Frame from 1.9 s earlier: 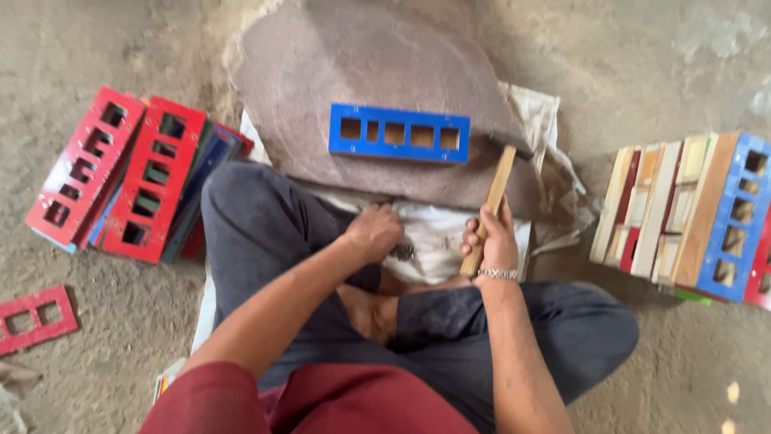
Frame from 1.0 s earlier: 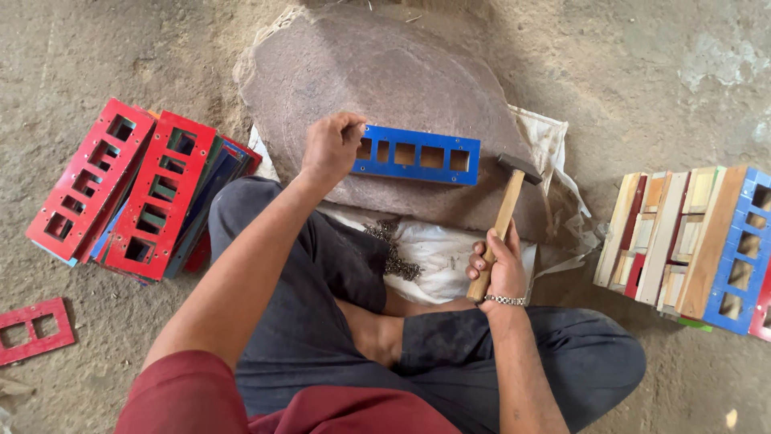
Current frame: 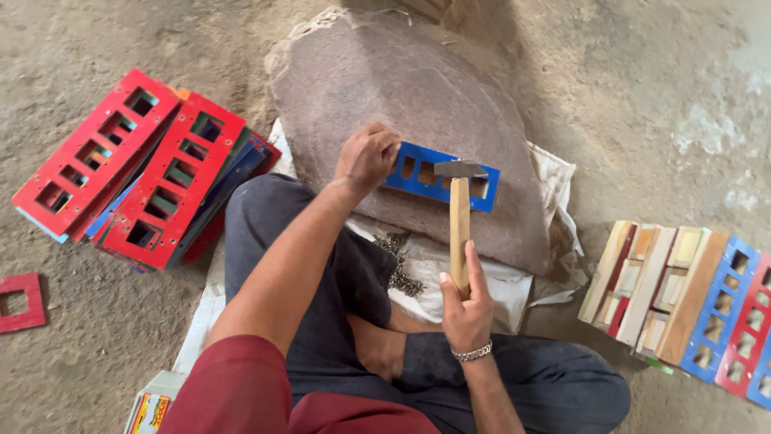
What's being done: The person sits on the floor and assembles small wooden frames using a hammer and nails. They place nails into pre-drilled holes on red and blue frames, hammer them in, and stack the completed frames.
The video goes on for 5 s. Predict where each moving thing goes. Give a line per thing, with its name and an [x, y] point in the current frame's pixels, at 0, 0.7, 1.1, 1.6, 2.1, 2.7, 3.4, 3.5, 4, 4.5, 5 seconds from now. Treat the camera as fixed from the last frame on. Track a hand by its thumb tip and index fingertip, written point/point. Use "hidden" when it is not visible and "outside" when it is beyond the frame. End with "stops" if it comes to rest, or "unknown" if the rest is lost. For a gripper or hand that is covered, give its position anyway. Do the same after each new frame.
wooden-handled hammer: [459, 215] [432, 182] [425, 179] [427, 182] [594, 237] [421, 175] [532, 238] [535, 242] [536, 241] [536, 239] [485, 225]
blue-faced wooden frame: [434, 175] [432, 175] [433, 175] [434, 174] [431, 173] [434, 173] [436, 174] [430, 161] [418, 153] [422, 176] [422, 174]
left hand: [397, 144]/[397, 140] [391, 146]/[385, 96] [390, 146]/[380, 93] [391, 145]/[378, 91] [372, 136]/[368, 91] [373, 138]/[370, 95] [407, 192]/[433, 131] [403, 182]/[421, 124] [412, 187]/[449, 147] [433, 198]/[443, 149] [432, 199]/[423, 166]
right hand: [445, 271]/[473, 238] [425, 237]/[444, 198] [423, 233]/[440, 194] [423, 234]/[441, 194] [460, 231]/[488, 220] [414, 234]/[433, 197] [502, 276]/[536, 249] [505, 279]/[540, 253] [506, 276]/[538, 250] [506, 276]/[538, 250] [474, 287]/[499, 250]

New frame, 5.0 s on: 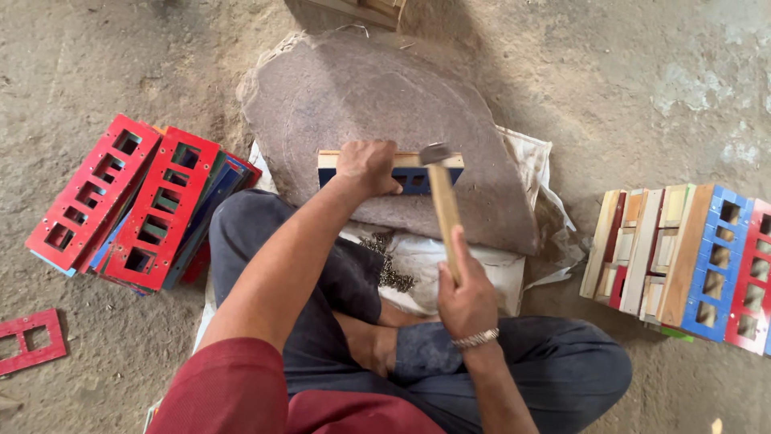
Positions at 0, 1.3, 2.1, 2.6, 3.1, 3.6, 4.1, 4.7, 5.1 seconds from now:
wooden-handled hammer: [446, 207] [492, 209] [480, 211] [487, 205] [488, 204] [485, 195] [479, 184] [458, 164] [457, 162]
blue-faced wooden frame: [390, 171] [384, 153] stops
left hand: [399, 192]/[386, 163] [400, 179]/[408, 133] [394, 285]/[397, 285] [425, 230]/[423, 230] unknown
right hand: [444, 268]/[463, 229] [471, 255]/[499, 222] [462, 256]/[492, 228] [469, 251]/[494, 226] [470, 248]/[493, 220] [467, 240]/[490, 213] [462, 236]/[492, 207] [450, 217]/[471, 183] [450, 216]/[469, 179]

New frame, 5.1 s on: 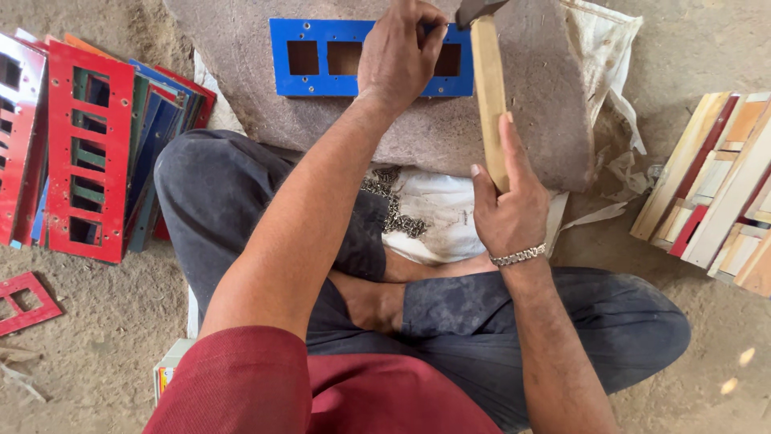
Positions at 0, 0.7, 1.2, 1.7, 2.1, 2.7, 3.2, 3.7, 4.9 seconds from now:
wooden-handled hammer: [489, 84] [494, 82] [486, 85] [542, 72] [601, 57] [523, 162] [518, 178] [516, 179] [503, 157]
left hand: [442, 28]/[431, 17] [442, 29]/[431, 20] [442, 29]/[428, 12] [417, 27]/outside [412, 30]/outside [418, 36]/outside [407, 234]/[411, 227] [414, 199]/[411, 197] [287, 25]/[293, 23]

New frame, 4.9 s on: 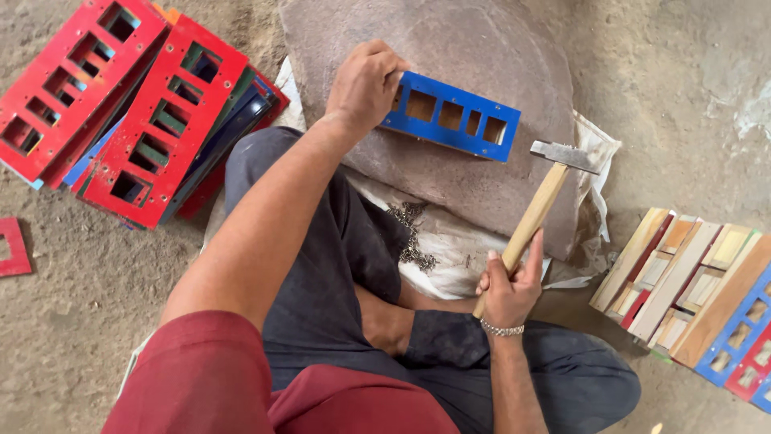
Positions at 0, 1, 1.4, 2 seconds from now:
wooden-handled hammer: [537, 215] [450, 144] [442, 130] [435, 120]
left hand: [397, 69]/[401, 69] [396, 67]/[400, 68] [393, 71]/[396, 44] [391, 69]/[382, 36]
right hand: [491, 255]/[536, 227] [430, 216]/[468, 169] [426, 203]/[463, 153] [423, 191]/[451, 141]

